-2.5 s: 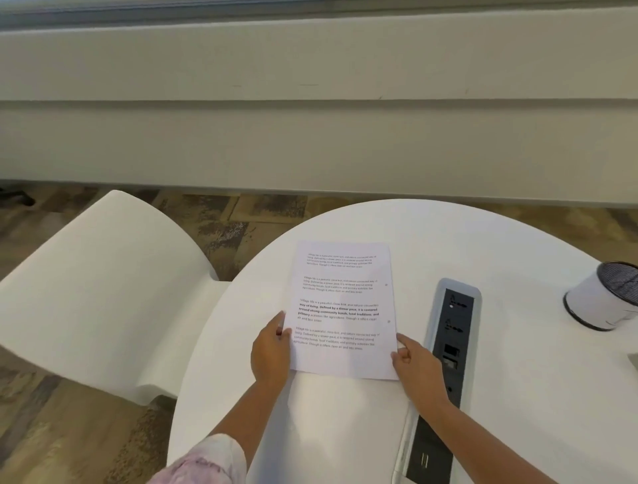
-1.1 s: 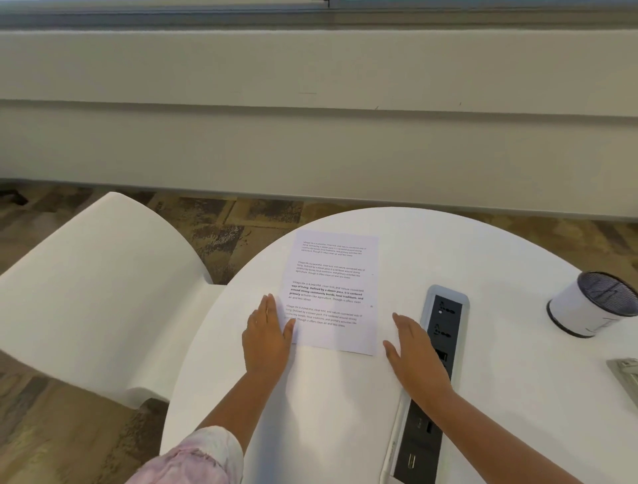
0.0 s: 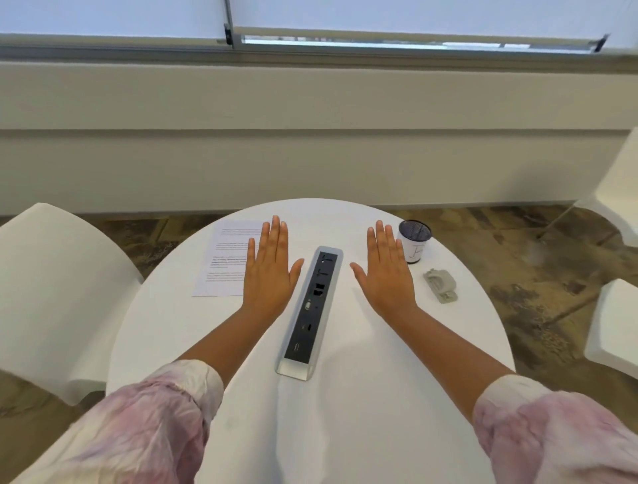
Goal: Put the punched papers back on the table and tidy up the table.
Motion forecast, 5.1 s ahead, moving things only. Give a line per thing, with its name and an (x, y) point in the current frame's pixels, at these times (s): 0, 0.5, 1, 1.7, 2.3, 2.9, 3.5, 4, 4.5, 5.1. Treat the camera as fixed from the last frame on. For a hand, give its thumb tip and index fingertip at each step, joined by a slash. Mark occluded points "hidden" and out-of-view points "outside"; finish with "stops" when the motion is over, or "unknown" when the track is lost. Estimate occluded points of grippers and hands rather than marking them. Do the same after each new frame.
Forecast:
left hand: (298, 256)/(278, 222) (341, 280)/(321, 247) (364, 329)/(333, 301) (369, 369)/(339, 324) stops
right hand: (355, 262)/(375, 229) (410, 271)/(419, 243) (425, 301)/(419, 278) (424, 338)/(414, 332) (416, 335)/(413, 335) (413, 338)/(409, 335) (411, 333)/(410, 336) (408, 337)/(408, 336) (413, 332)/(409, 335) (412, 316)/(417, 321)

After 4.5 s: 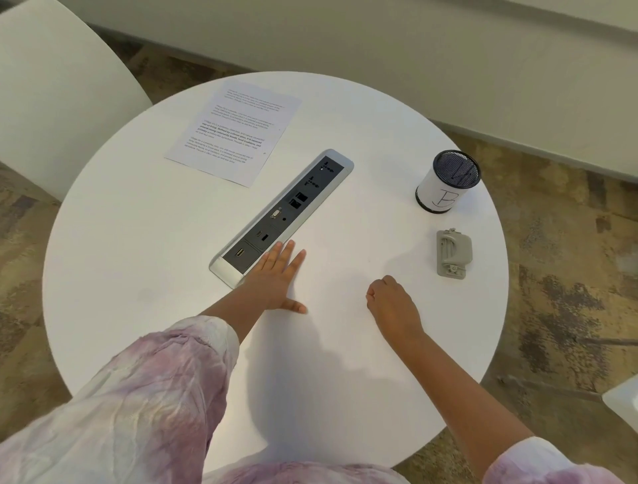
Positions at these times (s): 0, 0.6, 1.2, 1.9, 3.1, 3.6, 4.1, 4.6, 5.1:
right hand: (379, 293)/(375, 293) (387, 276)/(388, 284) (461, 165)/(461, 169) (472, 165)/(470, 165) (457, 162)/(458, 158) (383, 278)/(381, 272) (384, 284)/(382, 261) (396, 274)/(387, 264) (381, 267)/(382, 265)

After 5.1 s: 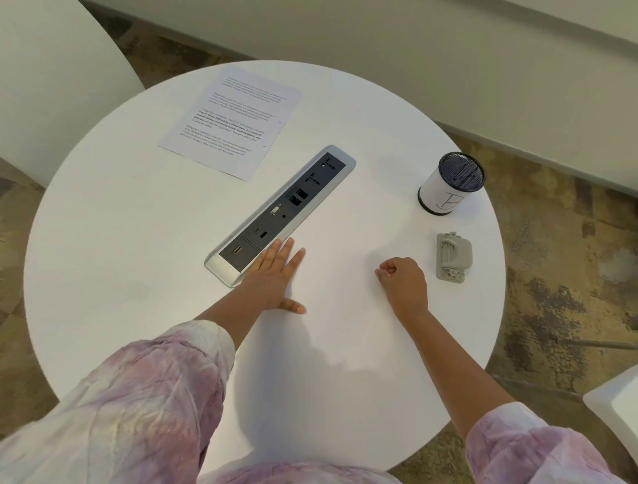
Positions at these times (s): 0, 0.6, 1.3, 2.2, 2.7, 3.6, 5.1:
right hand: (382, 268)/(383, 266) (385, 264)/(382, 274) (394, 235)/(392, 235) (483, 155)/(478, 159) (403, 214)/(401, 211) (393, 278)/(390, 264) (370, 300)/(370, 302)

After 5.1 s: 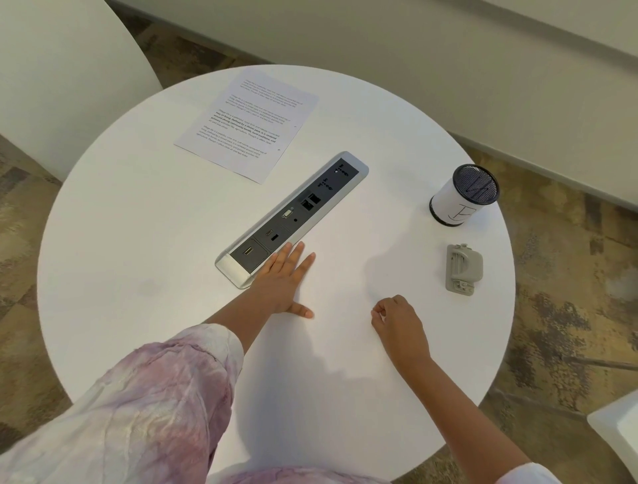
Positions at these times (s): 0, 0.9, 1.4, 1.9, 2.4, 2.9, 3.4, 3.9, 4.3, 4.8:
right hand: (378, 308)/(378, 310) (392, 302)/(390, 310) (377, 311)/(378, 308) (383, 305)/(381, 307) (393, 286)/(388, 292) (492, 182)/(489, 186) (492, 168)/(491, 171) (408, 244)/(407, 242) (392, 275)/(391, 274) (396, 274)/(392, 278)

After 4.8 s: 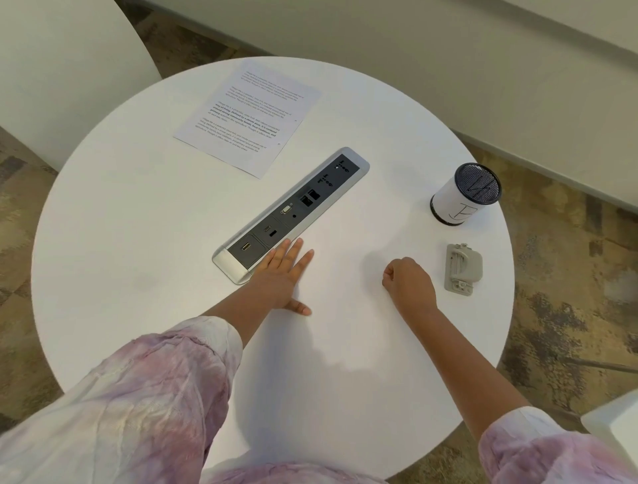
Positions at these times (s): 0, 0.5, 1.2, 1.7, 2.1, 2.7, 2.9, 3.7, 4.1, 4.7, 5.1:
right hand: (395, 273)/(391, 277) (411, 238)/(409, 242) (494, 171)/(495, 182) (501, 173)/(493, 178) (452, 194)/(447, 193) (396, 270)/(392, 270) (394, 269)/(392, 272) (406, 249)/(407, 257) (481, 171)/(480, 176) (487, 178)/(485, 183) (462, 195)/(459, 190)

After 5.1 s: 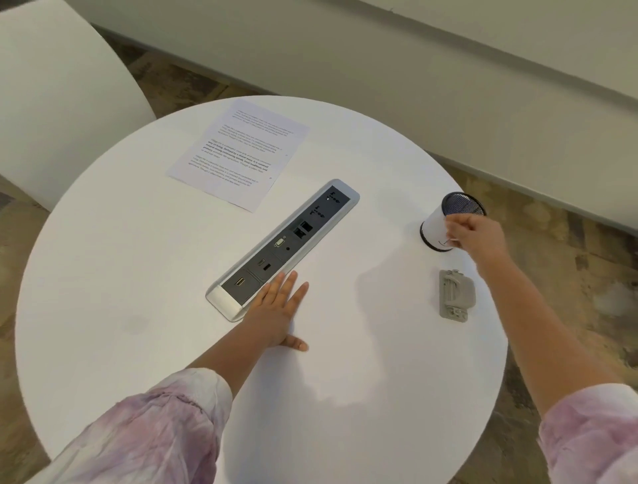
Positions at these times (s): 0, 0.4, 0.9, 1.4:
left hand: (310, 345)/(303, 280) (305, 338)/(310, 283) (232, 316)/(233, 285) (192, 313)/(202, 296)
right hand: (450, 223)/(446, 218) (360, 302)/(359, 286) (304, 317)/(320, 292) (274, 342)/(296, 318)

